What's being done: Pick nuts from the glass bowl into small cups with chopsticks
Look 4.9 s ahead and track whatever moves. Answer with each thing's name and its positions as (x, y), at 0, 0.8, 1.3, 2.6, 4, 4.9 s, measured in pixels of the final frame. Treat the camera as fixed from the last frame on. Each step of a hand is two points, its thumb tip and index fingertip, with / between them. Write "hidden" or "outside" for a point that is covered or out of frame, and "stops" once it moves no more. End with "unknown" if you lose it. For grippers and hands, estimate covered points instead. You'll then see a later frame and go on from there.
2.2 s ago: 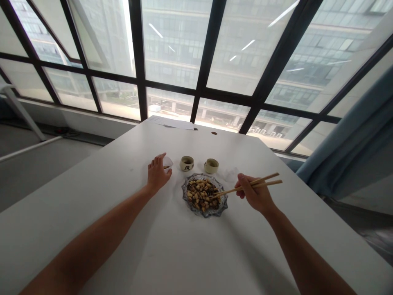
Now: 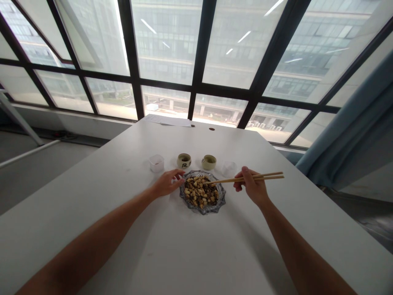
pair of wooden chopsticks: (244, 179) (245, 174) (250, 174) (224, 172) (237, 178) (238, 184)
left hand: (183, 180)/(185, 174) (187, 165)/(180, 151) (186, 169)/(184, 154) (188, 170)/(183, 155) stops
right hand: (243, 166)/(237, 178) (250, 163)/(241, 173) (257, 161)/(247, 171) (219, 161)/(217, 174) (241, 164)/(239, 176) (245, 174)/(239, 183)

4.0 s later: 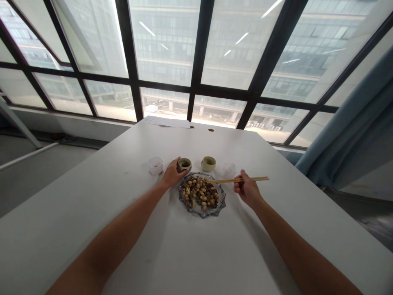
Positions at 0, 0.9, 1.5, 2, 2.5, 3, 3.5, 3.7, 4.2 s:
pair of wooden chopsticks: (237, 180) (238, 186) (238, 187) (245, 189) (218, 165) (244, 181) (236, 182) (240, 181) (241, 181)
right hand: (241, 166)/(239, 178) (245, 176)/(239, 185) (247, 176)/(238, 186) (251, 180)/(238, 185) (218, 157)/(212, 164) (231, 170)/(235, 187) (228, 171)/(225, 186) (233, 169)/(230, 183) (229, 173)/(229, 186)

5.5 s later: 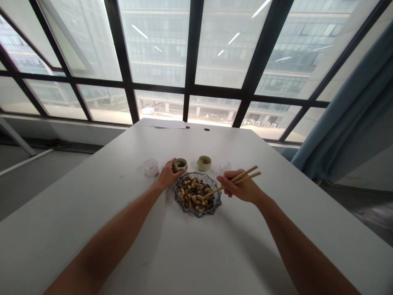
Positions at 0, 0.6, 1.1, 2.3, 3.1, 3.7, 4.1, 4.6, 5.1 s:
pair of wooden chopsticks: (232, 183) (232, 178) (231, 182) (235, 169) (236, 169) (250, 167) (241, 169) (240, 173) (226, 176)
left hand: (184, 170)/(176, 158) (184, 171)/(176, 158) (184, 171)/(177, 158) (155, 169)/(150, 155) (174, 165)/(168, 153) (206, 170)/(208, 153) (206, 171)/(211, 155) (203, 166)/(204, 153) (175, 167)/(177, 163)
right hand: (217, 177)/(224, 190) (219, 172)/(224, 185) (215, 178)/(225, 190) (238, 157)/(231, 168) (237, 157)/(231, 168) (254, 155)/(244, 165) (238, 161)/(233, 168) (239, 158)/(233, 175) (222, 165)/(219, 176)

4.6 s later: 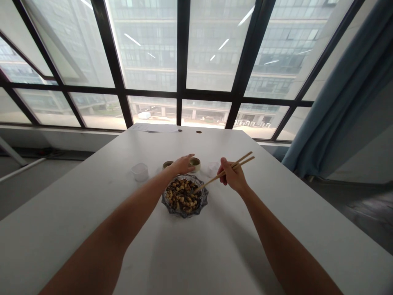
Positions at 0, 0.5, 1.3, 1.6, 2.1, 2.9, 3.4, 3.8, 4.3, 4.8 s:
pair of wooden chopsticks: (224, 173) (211, 176) (218, 174) (210, 179) (204, 183) (211, 173) (212, 173) (221, 169) (229, 170) (220, 172)
left hand: (194, 168)/(194, 155) (165, 170)/(167, 166) (166, 179)/(169, 168) (167, 180)/(168, 168) (167, 180)/(168, 168) (173, 176)/(167, 159) (173, 177)/(170, 162) (175, 168)/(170, 154) (195, 171)/(196, 154) (195, 172)/(195, 155)
right hand: (222, 158)/(219, 175) (206, 165)/(206, 177) (210, 164)/(211, 176) (199, 173)/(201, 183) (194, 179)/(197, 187) (213, 163)/(209, 173) (216, 163)/(211, 172) (224, 159)/(218, 168) (226, 161)/(222, 169) (213, 166)/(212, 172)

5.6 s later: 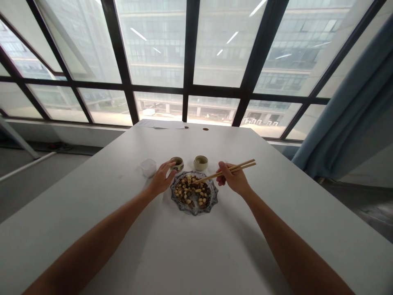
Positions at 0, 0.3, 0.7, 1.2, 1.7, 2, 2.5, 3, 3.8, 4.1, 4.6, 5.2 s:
pair of wooden chopsticks: (226, 171) (217, 183) (229, 172) (227, 174) (222, 180) (219, 181) (233, 167) (233, 166) (236, 165) (235, 166) (220, 156) (232, 165)
left hand: (176, 170)/(178, 163) (175, 171)/(176, 163) (175, 173)/(174, 162) (176, 173)/(175, 162) (176, 173)/(174, 162) (176, 173)/(175, 162) (175, 171)/(172, 159) (153, 170)/(149, 155) (162, 166)/(154, 152) (182, 166)/(178, 152) stops
right hand: (220, 161)/(218, 173) (209, 172)/(212, 185) (220, 163)/(221, 175) (215, 167)/(220, 178) (209, 177)/(216, 187) (205, 178)/(212, 187) (226, 157)/(226, 168) (230, 156)/(229, 166) (233, 155)/(231, 165) (232, 155)/(231, 165) (216, 147)/(215, 157) (218, 155)/(224, 172)

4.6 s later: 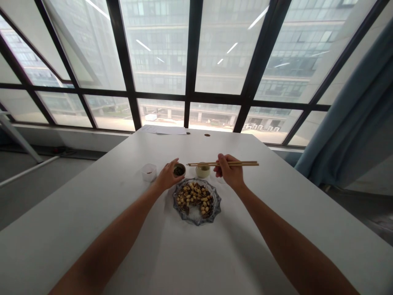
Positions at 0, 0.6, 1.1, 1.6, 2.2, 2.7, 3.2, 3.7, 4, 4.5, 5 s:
pair of wooden chopsticks: (223, 164) (235, 174) (224, 177) (235, 183) (236, 178) (235, 185) (233, 186) (223, 192) (223, 191) (233, 179) (236, 175)
right hand: (219, 155)/(218, 165) (221, 164)/(228, 181) (211, 170)/(216, 184) (219, 177)/(228, 190) (222, 171)/(223, 182) (218, 177)/(223, 190) (216, 177)/(219, 191) (206, 192)/(215, 199) (207, 190)/(215, 199) (227, 167)/(226, 179) (233, 163)/(230, 175)

